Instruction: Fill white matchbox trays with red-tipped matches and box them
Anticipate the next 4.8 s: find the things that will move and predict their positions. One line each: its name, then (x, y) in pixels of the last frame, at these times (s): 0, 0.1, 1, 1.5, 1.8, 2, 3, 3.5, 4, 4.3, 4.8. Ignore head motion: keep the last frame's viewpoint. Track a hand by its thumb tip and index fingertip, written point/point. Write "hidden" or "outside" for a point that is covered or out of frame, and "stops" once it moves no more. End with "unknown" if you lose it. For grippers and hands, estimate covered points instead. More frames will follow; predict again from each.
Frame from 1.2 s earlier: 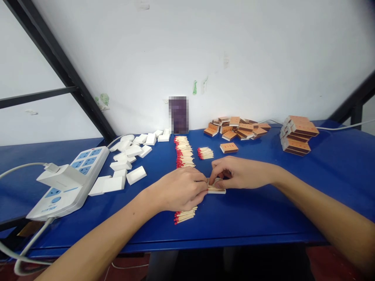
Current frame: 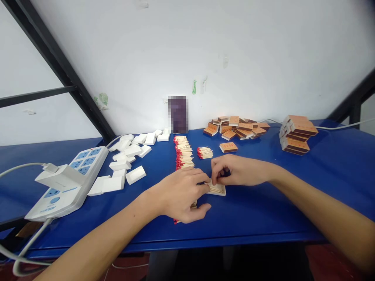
small bunch of red-tipped matches: hidden hidden (205, 155) (205, 157) (207, 160) stops
left hand: (209, 209)/(209, 197) (210, 209)/(209, 197) (212, 216)/(217, 197) stops
right hand: (218, 181)/(214, 188) (215, 172)/(211, 177) (210, 157)/(208, 156) (210, 158)/(210, 159) (214, 162)/(210, 161) (215, 163)/(208, 159) (213, 164)/(211, 166) stops

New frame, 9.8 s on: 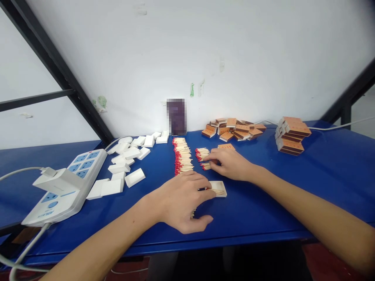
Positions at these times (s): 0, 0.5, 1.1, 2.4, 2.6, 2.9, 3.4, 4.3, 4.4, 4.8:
small bunch of red-tipped matches: (207, 166) (207, 166) (206, 166) (209, 169) (210, 169) (210, 168) (211, 168) (214, 186) stops
left hand: (212, 222)/(216, 202) (212, 222)/(216, 202) (212, 222)/(218, 200) (212, 223)/(218, 197) (212, 223)/(216, 200) (210, 218)/(211, 200) (208, 212)/(207, 198) (208, 204)/(211, 194) (207, 207)/(210, 195) (209, 211)/(209, 195)
right hand: (212, 162)/(203, 164) (212, 162)/(203, 163) (213, 162)/(205, 164) (210, 167)/(208, 172) (211, 168)/(210, 172) (210, 167)/(214, 171) (212, 168)/(216, 171) (216, 192)/(219, 188) (218, 191)/(218, 186) (216, 189)/(217, 185)

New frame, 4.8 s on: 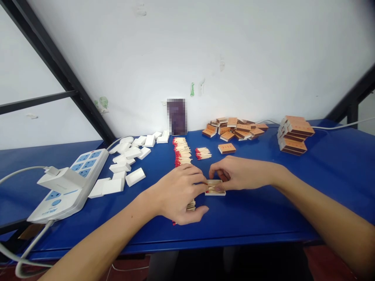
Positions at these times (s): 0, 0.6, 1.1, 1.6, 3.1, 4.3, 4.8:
right hand: (215, 189)/(217, 185) (218, 187)/(220, 190) (218, 183)/(220, 188) (213, 164)/(213, 168) (208, 159)/(206, 162) (207, 160)/(203, 162) (207, 160)/(203, 162)

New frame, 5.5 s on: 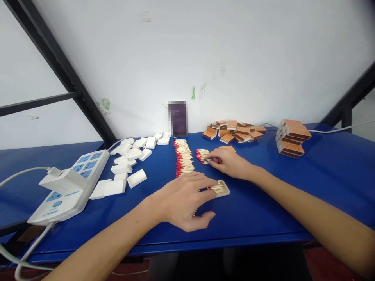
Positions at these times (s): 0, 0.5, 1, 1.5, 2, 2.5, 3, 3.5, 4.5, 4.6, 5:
left hand: (214, 216)/(218, 201) (213, 220)/(215, 204) (215, 223)/(216, 203) (216, 224)/(217, 203) stops

